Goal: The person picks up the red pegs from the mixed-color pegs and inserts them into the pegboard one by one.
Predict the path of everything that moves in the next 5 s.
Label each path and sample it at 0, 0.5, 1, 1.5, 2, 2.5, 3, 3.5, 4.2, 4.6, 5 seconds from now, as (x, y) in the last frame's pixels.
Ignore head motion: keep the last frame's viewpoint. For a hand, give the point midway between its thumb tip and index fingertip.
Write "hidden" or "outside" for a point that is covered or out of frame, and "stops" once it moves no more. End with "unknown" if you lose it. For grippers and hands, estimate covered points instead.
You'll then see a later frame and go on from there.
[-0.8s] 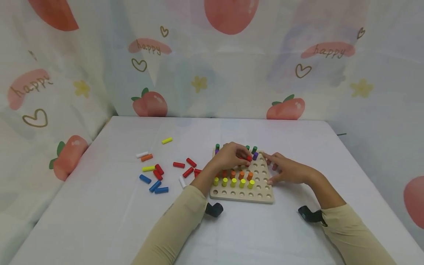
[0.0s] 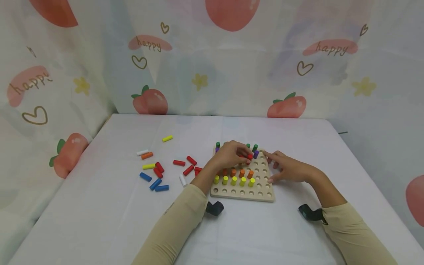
left hand: (259, 159) (259, 159) (259, 160) (258, 160) (258, 159) (256, 160) (243, 157) (234, 155) (211, 158) (200, 159) (187, 160)

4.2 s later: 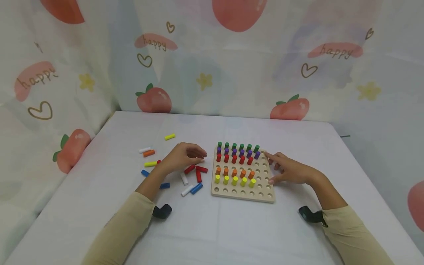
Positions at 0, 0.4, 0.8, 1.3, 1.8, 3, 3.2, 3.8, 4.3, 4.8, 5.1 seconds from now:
red peg: (181, 161) (181, 161) (181, 161) (181, 162) (181, 160) (181, 160) (182, 160) (181, 159) (185, 153) (189, 150) (194, 149)
left hand: (213, 157) (201, 158) (188, 159) (186, 161) (185, 157) (189, 159) (190, 159) (190, 158) (194, 153) (199, 150) (204, 149)

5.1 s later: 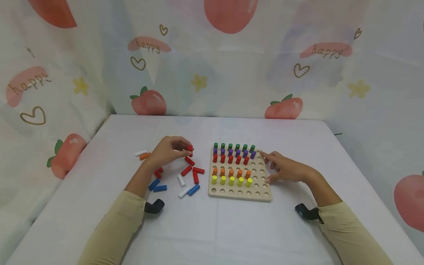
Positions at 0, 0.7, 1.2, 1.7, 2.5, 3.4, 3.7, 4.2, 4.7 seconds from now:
red peg: (190, 150) (208, 150) (216, 150) (222, 150) (234, 152) (243, 151) (246, 151) (251, 153) (255, 155)
left hand: (200, 150) (217, 149) (225, 150) (231, 151) (243, 152) (252, 151) (255, 151) (259, 154) (262, 155)

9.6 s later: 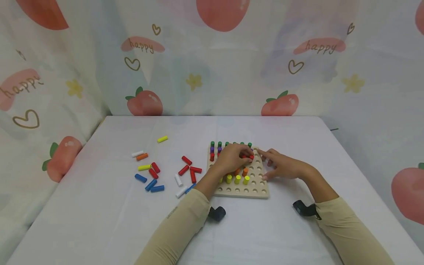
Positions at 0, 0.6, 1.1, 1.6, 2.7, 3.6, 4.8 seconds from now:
left hand: (259, 158) (258, 155) (243, 150) (228, 151) (195, 154) (170, 158) (163, 163)

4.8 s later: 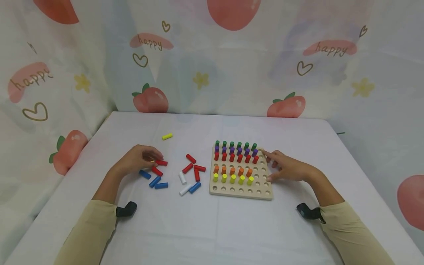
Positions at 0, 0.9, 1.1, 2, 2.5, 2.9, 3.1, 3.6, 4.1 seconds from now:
red peg: (162, 163) (159, 159) (159, 159) (160, 157) (168, 156) (179, 158) (183, 158) (194, 155) (204, 156)
left hand: (167, 160) (169, 155) (169, 156) (170, 158) (177, 155) (189, 157) (193, 157) (203, 155) (214, 156)

